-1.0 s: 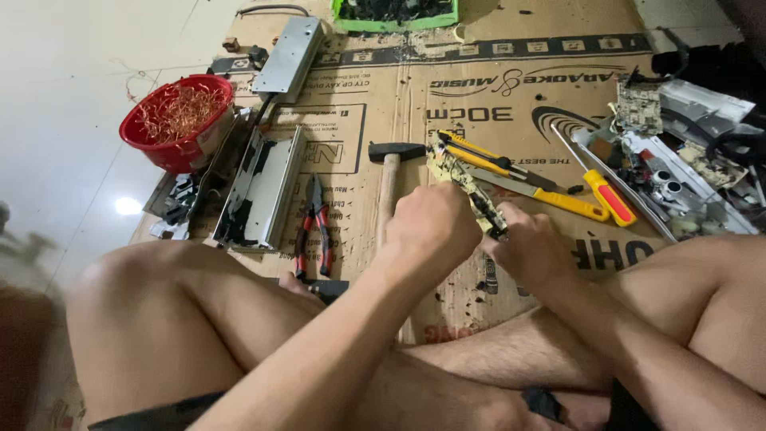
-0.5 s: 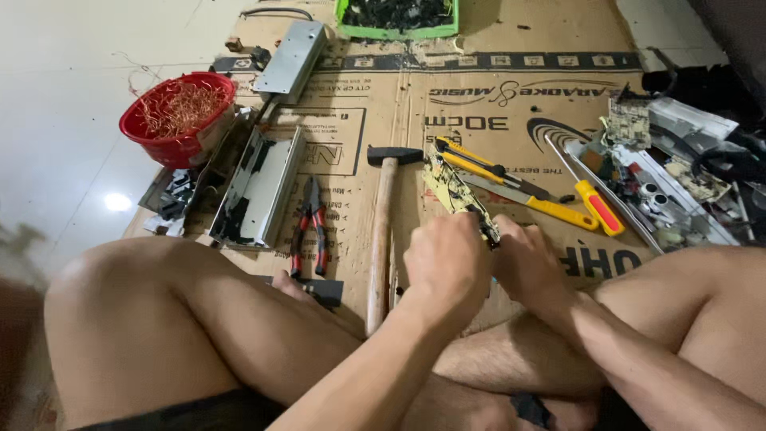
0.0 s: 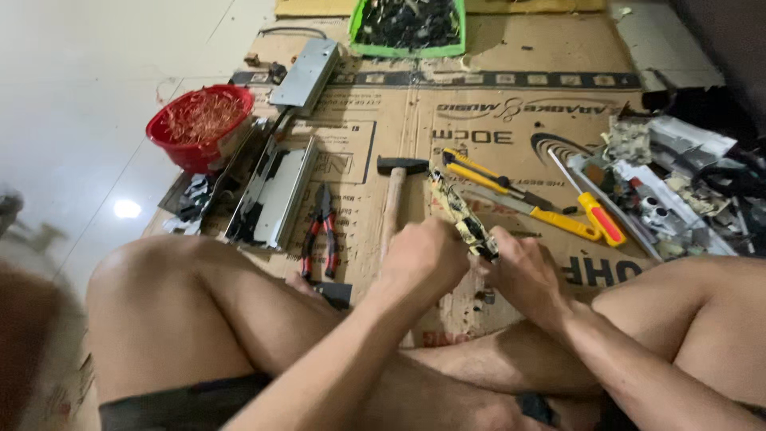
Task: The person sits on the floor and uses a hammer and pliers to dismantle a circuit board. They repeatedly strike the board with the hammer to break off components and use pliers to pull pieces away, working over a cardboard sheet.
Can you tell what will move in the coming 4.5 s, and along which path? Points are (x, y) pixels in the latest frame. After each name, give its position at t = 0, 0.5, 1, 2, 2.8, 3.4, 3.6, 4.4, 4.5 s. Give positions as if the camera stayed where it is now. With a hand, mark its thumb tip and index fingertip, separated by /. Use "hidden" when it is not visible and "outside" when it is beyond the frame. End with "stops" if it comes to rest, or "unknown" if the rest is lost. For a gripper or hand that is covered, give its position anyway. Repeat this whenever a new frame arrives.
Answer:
yellowish circuit board: (461, 212) (473, 218) (469, 211) (461, 209) (464, 211) (475, 202) (472, 204) (465, 197) (461, 197)
small metal-jawed pliers: hidden hidden hidden (448, 229) (463, 238) (473, 245) hidden hidden hidden
left hand: (458, 244)/(461, 250) (466, 212)/(453, 229) (464, 220)/(457, 231) (452, 232)/(458, 234) (443, 243)/(442, 248) (457, 255)/(452, 269) (453, 245)/(453, 257) (460, 227)/(453, 235) (460, 225)/(453, 235)
right hand: (477, 259)/(499, 261) (469, 255)/(492, 245) (479, 256)/(498, 251) (469, 250)/(499, 250) (473, 245)/(502, 254) (475, 246)/(513, 257) (468, 236)/(514, 257) (493, 248)/(500, 262) (485, 253)/(493, 255)

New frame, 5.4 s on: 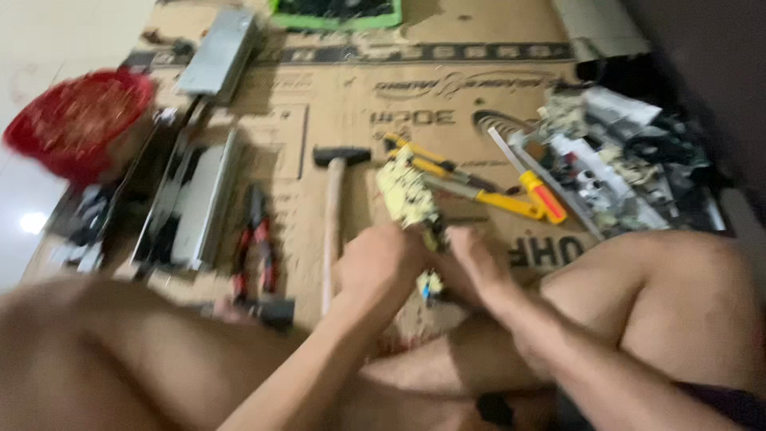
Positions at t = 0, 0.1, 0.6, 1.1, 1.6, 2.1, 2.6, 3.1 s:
yellowish circuit board: (410, 201) (413, 209) (414, 226) (412, 230) (406, 225) (404, 226) (412, 235) (428, 243)
small metal-jawed pliers: hidden (386, 244) (405, 251) (413, 251) (421, 251) (428, 251) hidden hidden
left hand: (414, 254)/(403, 267) (388, 239)/(382, 266) (400, 265)/(397, 268) (406, 276)/(411, 278) (408, 262)/(415, 274) (414, 259)/(416, 266) (413, 259)/(410, 264) (417, 250)/(417, 256)
right hand: (437, 254)/(467, 254) (428, 252)/(461, 265) (451, 246)/(449, 239) (432, 275)/(445, 242) (428, 267)/(429, 243) (442, 256)/(440, 239) (448, 253)/(461, 244) (477, 235)/(474, 230)

